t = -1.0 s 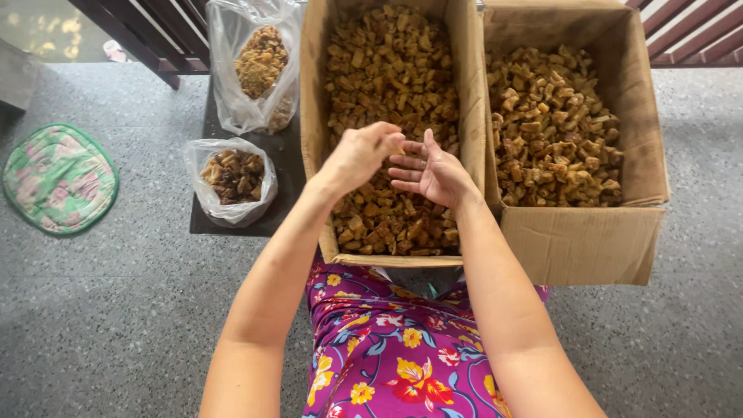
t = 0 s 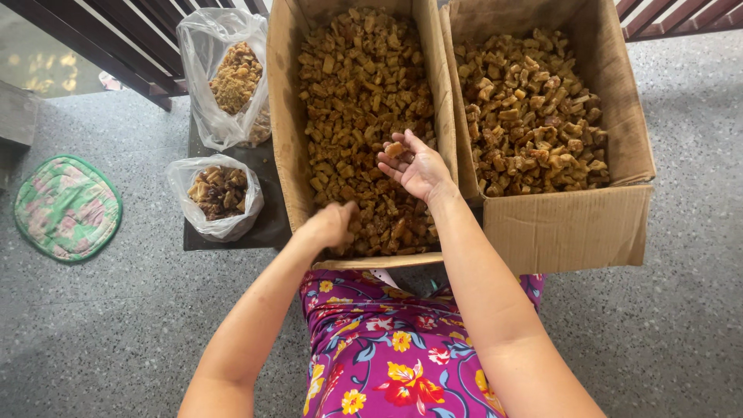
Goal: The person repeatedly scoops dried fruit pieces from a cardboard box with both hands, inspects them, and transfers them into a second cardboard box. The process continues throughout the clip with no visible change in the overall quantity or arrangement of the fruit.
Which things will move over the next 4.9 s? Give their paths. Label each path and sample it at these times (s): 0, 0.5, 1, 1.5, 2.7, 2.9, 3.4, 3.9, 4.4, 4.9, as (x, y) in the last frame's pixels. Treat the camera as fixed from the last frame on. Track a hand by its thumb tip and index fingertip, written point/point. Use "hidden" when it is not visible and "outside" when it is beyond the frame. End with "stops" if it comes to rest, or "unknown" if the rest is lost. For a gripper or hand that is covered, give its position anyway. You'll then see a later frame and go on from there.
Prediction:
left hand: (351, 238)/(353, 215) (371, 143)/(364, 114) (366, 128)/(392, 131) (357, 117)/(363, 117) (387, 140)/(385, 140) (400, 161)/(391, 143) (378, 136)/(379, 118) (369, 134)/(375, 123) (368, 136)/(374, 124) (360, 127)/(369, 118)
right hand: (410, 132)/(396, 138) (417, 120)/(381, 134) (425, 126)/(393, 128) (420, 123)/(398, 119) (409, 130)/(388, 130) (410, 126)/(389, 126) (388, 127)/(377, 138) (384, 132)/(374, 139) (387, 133)/(377, 141) (419, 119)/(387, 124)

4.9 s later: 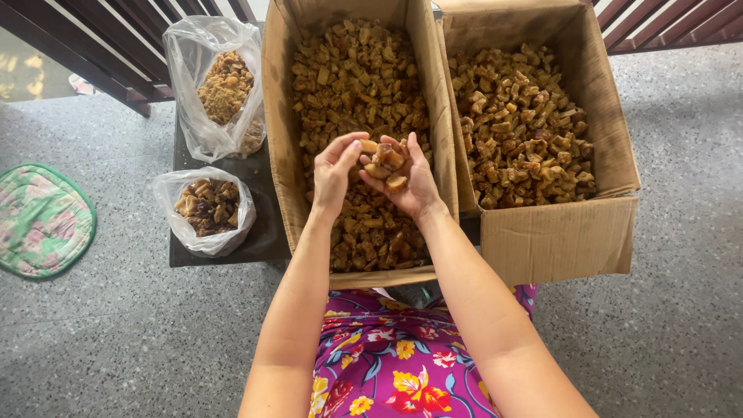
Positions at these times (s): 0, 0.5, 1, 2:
handful of brown dried fruit pieces: (385, 163) (392, 158) (414, 156) (392, 160)
left hand: (357, 145)/(366, 135) (341, 144)/(343, 133) (389, 206)/(381, 163) (378, 156)/(384, 140)
right hand: (415, 136)/(383, 140) (417, 134)/(395, 132) (437, 133)/(421, 123) (424, 139)/(393, 131)

